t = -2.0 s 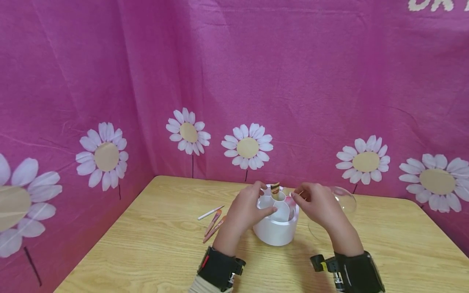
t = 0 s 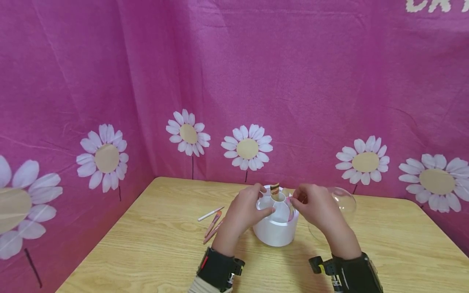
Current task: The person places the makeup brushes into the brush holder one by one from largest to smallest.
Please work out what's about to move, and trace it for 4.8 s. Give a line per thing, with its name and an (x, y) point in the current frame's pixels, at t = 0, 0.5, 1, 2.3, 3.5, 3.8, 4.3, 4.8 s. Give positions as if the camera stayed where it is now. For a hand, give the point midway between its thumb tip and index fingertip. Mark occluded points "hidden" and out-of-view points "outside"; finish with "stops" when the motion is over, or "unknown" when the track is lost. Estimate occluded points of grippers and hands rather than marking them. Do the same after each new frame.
large pink-bristled makeup brush: (292, 208) (291, 207) (291, 207) (289, 207) (288, 204) (287, 205) (283, 196) (283, 196)
right hand: (292, 199) (295, 195) (298, 204) (292, 204) (295, 198) (293, 198) (299, 192) (301, 192)

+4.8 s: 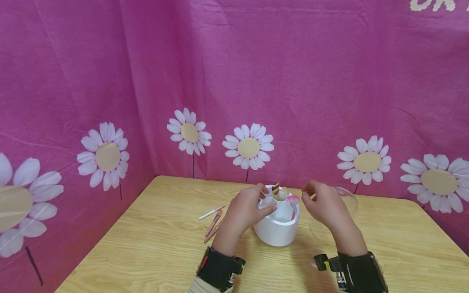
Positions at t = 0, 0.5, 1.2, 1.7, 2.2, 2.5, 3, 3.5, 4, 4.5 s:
brown-bristled rose gold makeup brush: (213, 233) (213, 233) (213, 233) (218, 228) (222, 225) (223, 208) (255, 182) (280, 187) (286, 188) (305, 188)
left hand: (273, 199) (276, 201) (244, 187) (221, 222) (219, 222) (225, 208) (257, 184) (278, 192) (281, 193) (266, 187)
right hand: (303, 192) (303, 192) (303, 193) (303, 194) (303, 195) (302, 195) (300, 193) (287, 186) (293, 181) (309, 178)

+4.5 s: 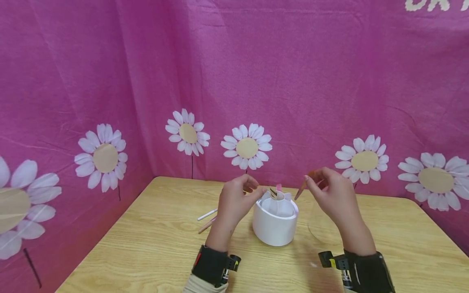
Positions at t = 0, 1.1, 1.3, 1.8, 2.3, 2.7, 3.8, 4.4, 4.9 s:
brown-bristled rose gold makeup brush: (303, 187) (294, 202) (294, 205) (295, 208) (294, 209) (294, 209) (294, 209) (291, 206) (288, 204)
left hand: (264, 187) (275, 202) stops
right hand: (307, 178) (293, 194) (293, 195) (291, 200) (292, 199) (298, 198) (297, 198) (294, 203) (297, 201)

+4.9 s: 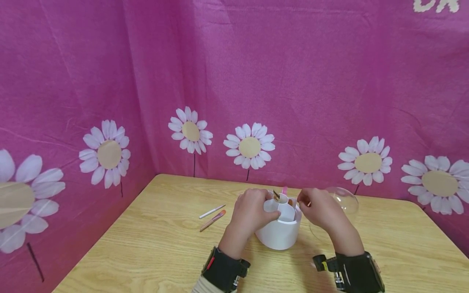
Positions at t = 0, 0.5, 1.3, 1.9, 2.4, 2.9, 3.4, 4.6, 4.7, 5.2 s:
orange-tipped pink makeup brush: (213, 221) (213, 221) (216, 218) (226, 202) (276, 182) (285, 185) (307, 189) (296, 207) stops
left hand: (277, 203) (267, 191) (215, 219) (229, 203) (273, 187) (283, 191) (276, 196) (274, 211) stops
right hand: (299, 202) (301, 201) (301, 200) (300, 200) (285, 176) (288, 176) (304, 179) (293, 199) (294, 199) (297, 196)

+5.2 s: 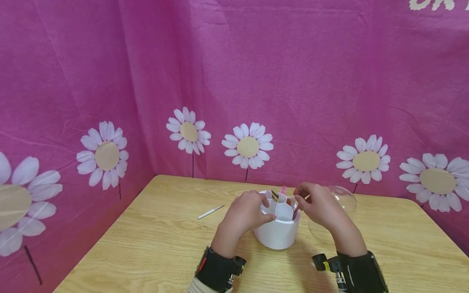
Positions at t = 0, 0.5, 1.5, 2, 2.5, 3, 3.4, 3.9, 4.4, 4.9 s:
thin white makeup brush: (211, 212) (211, 212) (211, 212) (211, 212) (211, 212) (211, 212) (213, 211) (215, 210) (218, 219) (220, 211)
left hand: (272, 210) (272, 210) (272, 210) (271, 207) (270, 203) (271, 205) (239, 197) (217, 215) (214, 221) (217, 215)
right hand: (295, 196) (299, 206) (295, 201) stops

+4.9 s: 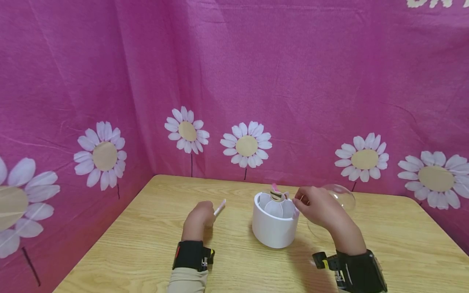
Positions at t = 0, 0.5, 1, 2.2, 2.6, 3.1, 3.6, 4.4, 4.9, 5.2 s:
thin white makeup brush: (218, 210) (246, 179) (279, 185) (285, 205) (285, 207) (287, 208) (286, 208) hidden hidden hidden
left hand: (216, 214) (247, 185) (276, 195) (268, 203) (268, 203) (271, 202) (271, 202) (263, 200) (258, 198) (256, 196)
right hand: (294, 201) (291, 190) (286, 179) (287, 198) (288, 202) (288, 203) (289, 203) (304, 193) (319, 181) (324, 181)

